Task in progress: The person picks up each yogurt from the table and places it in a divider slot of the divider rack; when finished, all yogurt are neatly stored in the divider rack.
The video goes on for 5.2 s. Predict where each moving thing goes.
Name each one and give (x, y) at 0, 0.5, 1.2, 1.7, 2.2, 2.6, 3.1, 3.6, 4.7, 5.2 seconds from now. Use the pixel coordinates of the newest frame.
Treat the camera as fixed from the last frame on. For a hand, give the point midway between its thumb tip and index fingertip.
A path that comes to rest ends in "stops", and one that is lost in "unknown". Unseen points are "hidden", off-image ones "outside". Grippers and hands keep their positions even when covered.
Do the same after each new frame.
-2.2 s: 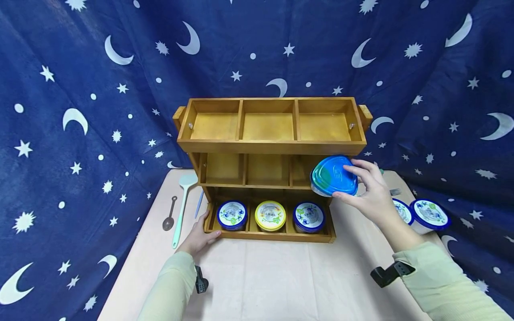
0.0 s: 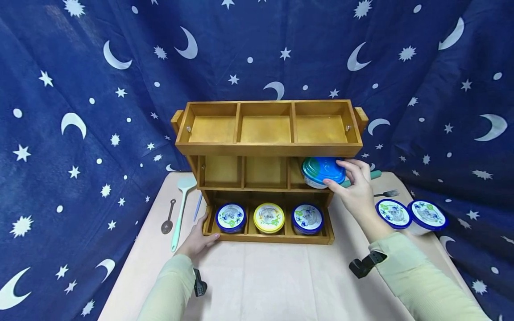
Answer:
round yogurt cup with blue-rimmed lid: (393, 215) (393, 215) (393, 215) (393, 215) (393, 215) (393, 215) (393, 215) (386, 213) (384, 214) (377, 219)
right hand: (338, 172) (335, 176) (336, 179) (338, 187) (339, 187) (349, 187) (375, 191) (390, 206) (394, 216) (391, 221)

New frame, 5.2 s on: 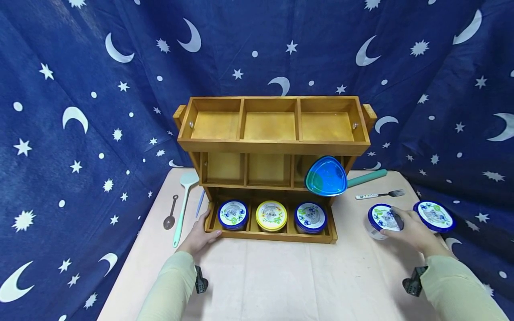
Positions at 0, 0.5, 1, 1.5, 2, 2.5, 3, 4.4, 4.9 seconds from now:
round yogurt cup with blue-rimmed lid: (383, 220) (378, 221) (368, 218) (360, 214) (350, 219) (334, 226) (309, 229) (271, 187) (269, 176)
right hand: (396, 222) (388, 222) (377, 218) (369, 215) (357, 220) (341, 229) (314, 232) (279, 188) (277, 177)

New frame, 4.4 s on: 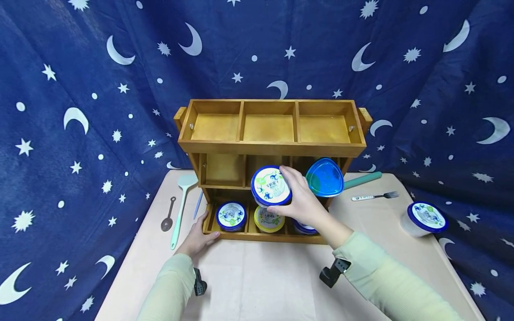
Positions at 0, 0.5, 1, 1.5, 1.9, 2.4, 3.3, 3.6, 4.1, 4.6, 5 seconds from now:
round yogurt cup with blue-rimmed lid: (271, 187) (268, 176) stops
right hand: (278, 189) (276, 178) (274, 176) (274, 175) (274, 178) (274, 178) (274, 180) (274, 182) (278, 188) (302, 186) (328, 185)

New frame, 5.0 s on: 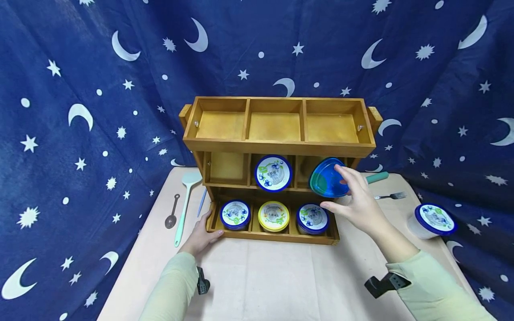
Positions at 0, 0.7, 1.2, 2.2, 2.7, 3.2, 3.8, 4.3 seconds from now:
right hand: (335, 186) (377, 188) (401, 192) (439, 213) (446, 220) (437, 226) stops

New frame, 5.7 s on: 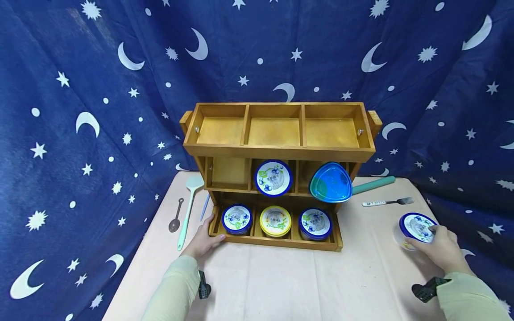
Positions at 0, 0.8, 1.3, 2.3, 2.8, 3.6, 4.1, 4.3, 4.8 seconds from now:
round yogurt cup with blue-rimmed lid: (417, 231) (397, 207) (401, 191) (403, 186) (392, 190) (317, 197) (271, 200) (255, 199) (229, 196)
right hand: (432, 235) (412, 206) (415, 192) (417, 189) (407, 194) (330, 201) (281, 206) (264, 206) (237, 203)

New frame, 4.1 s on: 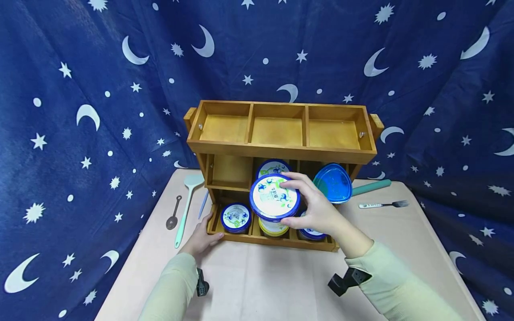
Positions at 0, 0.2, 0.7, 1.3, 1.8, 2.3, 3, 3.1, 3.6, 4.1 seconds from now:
round yogurt cup with blue-rimmed lid: (275, 198) (259, 197) (232, 193) (221, 181) (222, 174) (222, 171) (226, 173) stops
right hand: (284, 204) (267, 204) (240, 201) (228, 190) (228, 182) (228, 176) (231, 180) (231, 180) (232, 182) (233, 189)

